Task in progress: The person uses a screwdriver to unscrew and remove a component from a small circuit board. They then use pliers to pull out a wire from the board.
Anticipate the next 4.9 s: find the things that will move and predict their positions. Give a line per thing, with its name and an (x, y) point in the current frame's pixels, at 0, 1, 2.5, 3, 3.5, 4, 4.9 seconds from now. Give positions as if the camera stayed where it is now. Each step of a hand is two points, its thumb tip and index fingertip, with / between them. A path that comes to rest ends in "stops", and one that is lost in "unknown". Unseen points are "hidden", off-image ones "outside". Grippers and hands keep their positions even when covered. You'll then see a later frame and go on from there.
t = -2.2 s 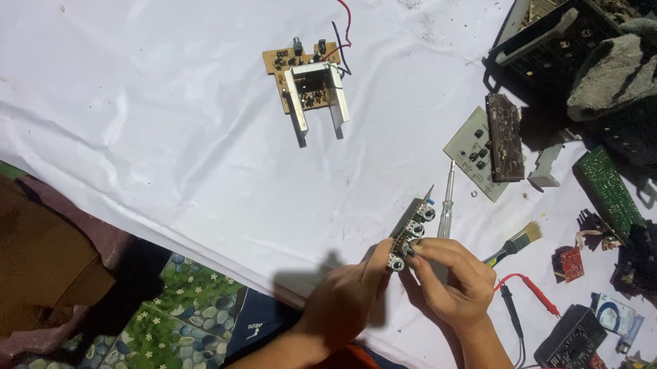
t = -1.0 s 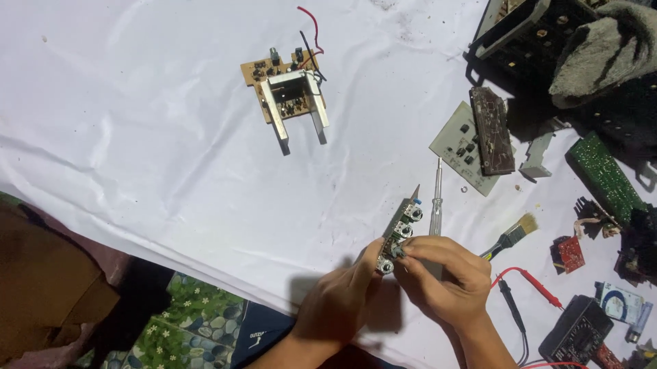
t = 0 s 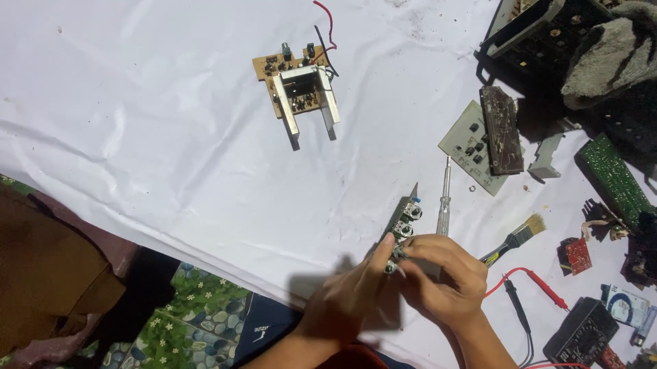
left hand: (381, 275)/(390, 245) (377, 274)/(384, 239) (364, 278)/(375, 245) (369, 278)/(375, 244) (373, 280)/(374, 243) (377, 275)/(376, 242) (379, 280)/(378, 246)

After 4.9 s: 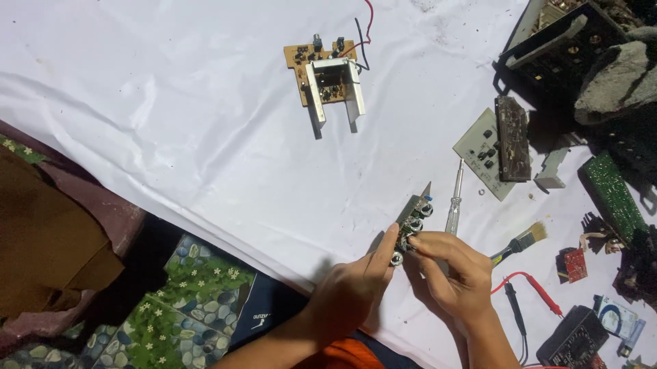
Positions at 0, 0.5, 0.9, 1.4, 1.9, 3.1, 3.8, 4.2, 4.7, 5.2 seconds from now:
narrow brown circuit board with potentiometers: (409, 227) (410, 228) (411, 230) (407, 231) (405, 229) (418, 230) (420, 233) stops
left hand: (390, 269)/(393, 235) (389, 268)/(395, 232) (387, 268)/(394, 233) (387, 265)/(402, 252) (396, 267)/(408, 245) (409, 271)/(413, 249) (411, 275)/(425, 254) (407, 279)/(421, 258) (414, 270)/(419, 252) (414, 277)/(426, 257)
right hand: (422, 250)/(416, 244) (417, 250)/(414, 246) (416, 255)/(416, 250) (413, 252)/(415, 240) (408, 252)/(408, 244) (420, 260)/(424, 245) (421, 261)/(429, 252) (421, 263)/(437, 250) (417, 258)/(418, 250) (555, 234)/(557, 223)

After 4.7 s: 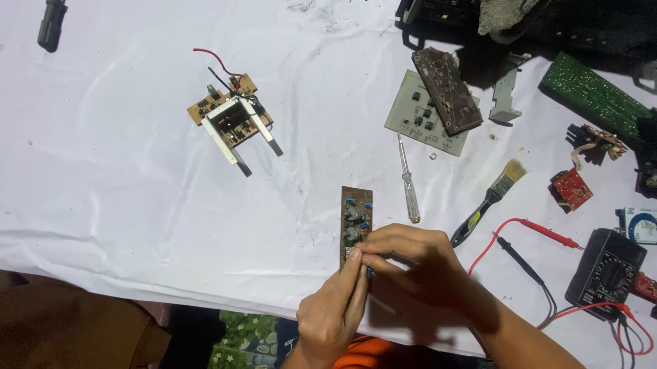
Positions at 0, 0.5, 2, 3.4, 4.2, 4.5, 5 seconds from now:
narrow brown circuit board with potentiometers: (355, 237) (359, 236) (356, 235) (359, 242) (354, 246) (349, 255) (348, 256)
clear tester screwdriver with brass cap: (408, 178) (408, 178) (445, 223) (398, 267) (412, 259) (410, 262) (415, 252)
left hand: (365, 271)/(356, 255) (367, 278)/(365, 257) (368, 275)/(359, 255) (368, 277)/(338, 247) (352, 278)/(339, 258) (347, 286)/(333, 268) (343, 285)/(334, 267)
right hand: (364, 259)/(360, 251) (505, 178)/(503, 165) (431, 228)/(424, 228) (372, 266)/(372, 252) (381, 261)/(380, 256) (383, 262)/(380, 259) (387, 257)/(384, 251)

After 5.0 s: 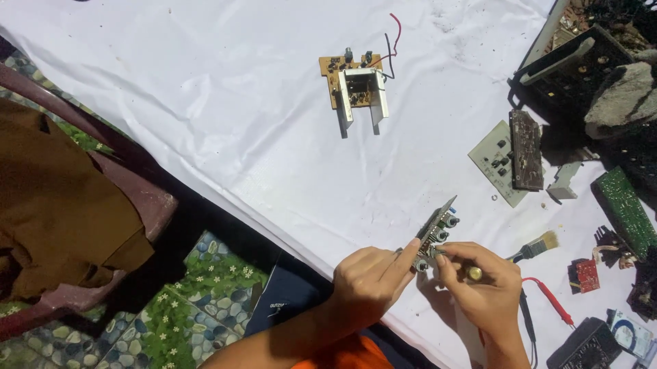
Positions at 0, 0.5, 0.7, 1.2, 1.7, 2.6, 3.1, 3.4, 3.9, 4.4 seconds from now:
clear tester screwdriver with brass cap: (459, 265) (457, 270) (458, 270) (458, 270) (455, 270) (450, 266) (459, 264) (454, 261) (449, 275) (451, 274)

